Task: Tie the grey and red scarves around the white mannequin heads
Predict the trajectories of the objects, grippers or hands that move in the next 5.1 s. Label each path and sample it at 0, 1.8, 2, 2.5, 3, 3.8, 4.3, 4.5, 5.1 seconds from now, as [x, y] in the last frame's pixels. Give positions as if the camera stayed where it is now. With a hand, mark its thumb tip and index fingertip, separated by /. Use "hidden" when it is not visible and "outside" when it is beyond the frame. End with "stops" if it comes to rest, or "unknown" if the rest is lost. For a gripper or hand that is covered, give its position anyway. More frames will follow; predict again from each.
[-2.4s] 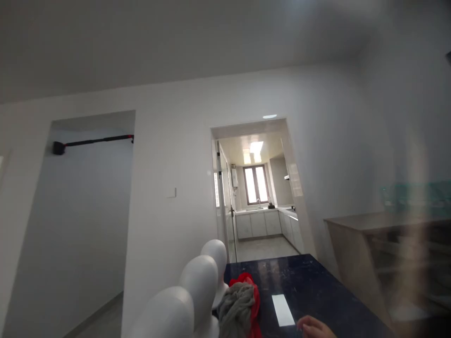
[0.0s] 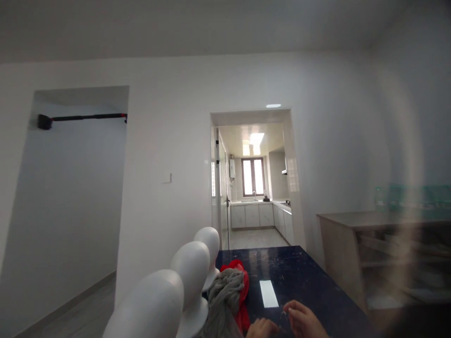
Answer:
white mannequin head: [148, 308] [148, 308] [156, 310] [186, 316] [251, 330] [261, 290] [280, 287] stops
grey scarf: [224, 302] [224, 302] [224, 302] [224, 302] [224, 302] [224, 302] [221, 305] [222, 320] outside
right hand: [286, 310]/[285, 313] [286, 311]/[283, 314] [288, 313]/[285, 315] outside outside/[278, 316] [280, 312]/[287, 292] [312, 329]/[307, 315] [313, 330]/[308, 319] outside

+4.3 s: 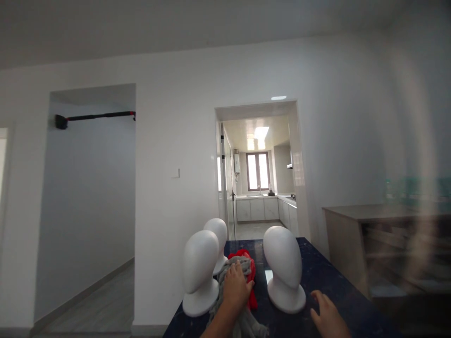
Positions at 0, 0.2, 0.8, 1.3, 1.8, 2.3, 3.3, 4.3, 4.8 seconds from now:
grey scarf: [234, 276] [234, 285] [236, 323] [265, 332] [270, 324] [257, 315] [261, 310] [261, 326] [245, 295]
right hand: [314, 309]/[310, 297] [315, 310]/[311, 300] [253, 319]/[254, 330] [269, 304]/[268, 303] [285, 291]/[278, 284] [265, 308]/[263, 306] [278, 292]/[272, 289] [274, 308]/[261, 278] [283, 275]/[285, 293]

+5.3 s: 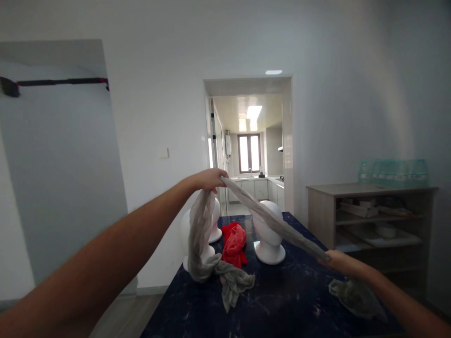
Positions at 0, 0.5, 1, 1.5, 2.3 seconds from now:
grey scarf: [243, 199] [246, 212] [268, 182] [279, 194] [281, 224]
left hand: [227, 189]/[229, 186] [262, 170]/[264, 164] [216, 150]/[217, 143] [228, 154]/[234, 148] [219, 176]/[215, 178]
right hand: [318, 268]/[328, 269] [227, 232]/[231, 230] [284, 196]/[288, 200] [306, 209]/[308, 220] [344, 229]/[342, 241]

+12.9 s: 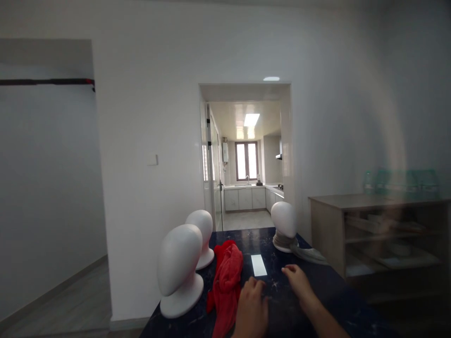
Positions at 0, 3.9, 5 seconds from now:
red scarf: [228, 282] [351, 310] [280, 306]
left hand: [262, 300]/[267, 288] [261, 266]/[254, 243] [241, 266]/[248, 258]
right hand: [282, 272]/[282, 274] [291, 247]/[298, 257] [271, 272]/[264, 272]

